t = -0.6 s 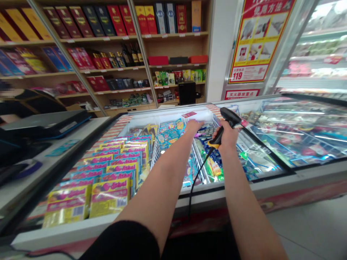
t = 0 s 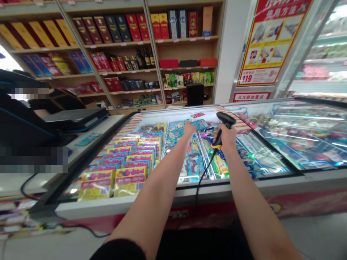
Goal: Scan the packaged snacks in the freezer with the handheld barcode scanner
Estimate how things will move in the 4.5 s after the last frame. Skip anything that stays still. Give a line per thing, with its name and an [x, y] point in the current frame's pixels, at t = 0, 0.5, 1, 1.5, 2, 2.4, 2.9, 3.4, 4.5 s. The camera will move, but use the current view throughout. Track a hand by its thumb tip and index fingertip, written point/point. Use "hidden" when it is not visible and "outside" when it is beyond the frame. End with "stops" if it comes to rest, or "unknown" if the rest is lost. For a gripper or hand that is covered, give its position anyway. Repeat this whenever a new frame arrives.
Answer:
black handheld barcode scanner: [224, 124] [201, 134] [194, 137] [193, 137] [193, 137] [193, 137] [193, 138] [194, 137] [232, 133]
light blue snack packet: [197, 125] [189, 126] [179, 127] [180, 127] [180, 127] [179, 127] [180, 127] [178, 133] [186, 134]
right hand: [218, 124]/[221, 127] [196, 135]/[200, 138] [191, 142]/[195, 144] [192, 143]/[195, 146] [191, 144]/[196, 147] [191, 144]/[195, 147] [191, 144]/[196, 147] [191, 143]/[196, 147] [226, 132]/[229, 137]

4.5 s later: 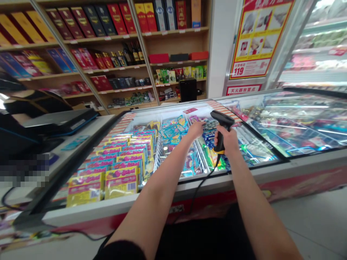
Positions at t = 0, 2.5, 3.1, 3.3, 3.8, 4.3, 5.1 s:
black handheld barcode scanner: [222, 126] [201, 128] [192, 133] [192, 134] [193, 134] [197, 132] [230, 137]
light blue snack packet: [202, 126] hidden [171, 131] [171, 131] [172, 132] [173, 135] [174, 134]
right hand: [216, 126]/[219, 131] [195, 130]/[200, 133] [187, 137]/[192, 140] [187, 137]/[192, 141] [188, 137]/[192, 140] [191, 134]/[196, 137] [223, 136]/[227, 142]

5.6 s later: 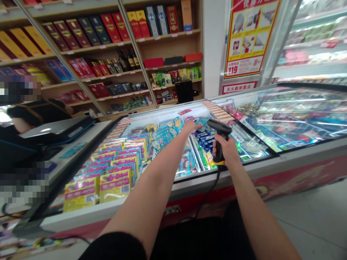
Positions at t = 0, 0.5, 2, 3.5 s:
black handheld barcode scanner: [220, 134] [215, 135] [186, 142] [188, 142]
right hand: [213, 135]/[216, 140] [207, 135]/[212, 139] [181, 143]/[186, 146] [182, 142]/[186, 145]

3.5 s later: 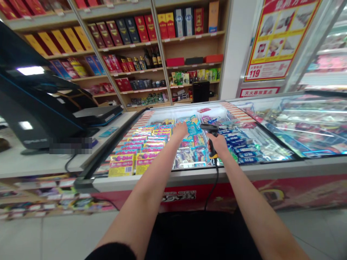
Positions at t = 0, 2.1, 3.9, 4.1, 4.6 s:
black handheld barcode scanner: [211, 134] [256, 131] [238, 149] [225, 154] [218, 148]
light blue snack packet: [192, 129] [184, 131] [184, 131] hidden hidden
light blue snack packet: hidden [231, 124] [213, 144] [201, 151] [199, 156]
left hand: [187, 133]/[185, 125] [232, 125]/[230, 123] [210, 138]/[207, 137] [198, 147]/[197, 143] [200, 154]/[198, 149]
right hand: [205, 134]/[209, 137] [248, 130]/[250, 138] [229, 149]/[234, 153] [218, 156]/[223, 157] [207, 154]/[212, 151]

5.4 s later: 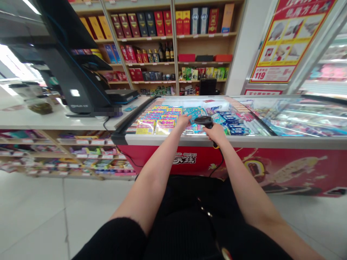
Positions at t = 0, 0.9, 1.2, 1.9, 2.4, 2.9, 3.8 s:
black handheld barcode scanner: [207, 124] [205, 126] [205, 125] [212, 123] [214, 123] [216, 123] [223, 121]
left hand: [193, 116]/[193, 116] [194, 118]/[192, 115] [194, 117]/[193, 114] [185, 121]/[187, 117] [185, 120]/[187, 118] unknown
right hand: [203, 128]/[205, 130] [203, 130]/[204, 131] [203, 130]/[204, 131] [208, 127]/[210, 129] [211, 127]/[212, 130] [213, 127]/[214, 129] [220, 124]/[220, 127]

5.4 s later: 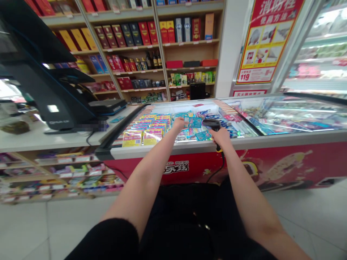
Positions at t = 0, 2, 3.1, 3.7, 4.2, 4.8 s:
black handheld barcode scanner: [213, 128] [210, 128] [224, 130] [209, 132] [203, 133] [201, 133]
light blue snack packet: [193, 123] [187, 127] hidden hidden hidden hidden
light blue snack packet: hidden hidden [201, 126] [196, 123] [191, 123] [181, 130]
left hand: [189, 123]/[185, 120] [179, 127]/[178, 125] [204, 128]/[203, 125] [197, 123]/[195, 119] [190, 125]/[190, 120] [173, 138]/[177, 132]
right hand: [210, 131]/[211, 133] [206, 131]/[207, 133] [221, 133]/[222, 136] [206, 137]/[208, 138] [201, 138]/[204, 141] [199, 138]/[201, 139]

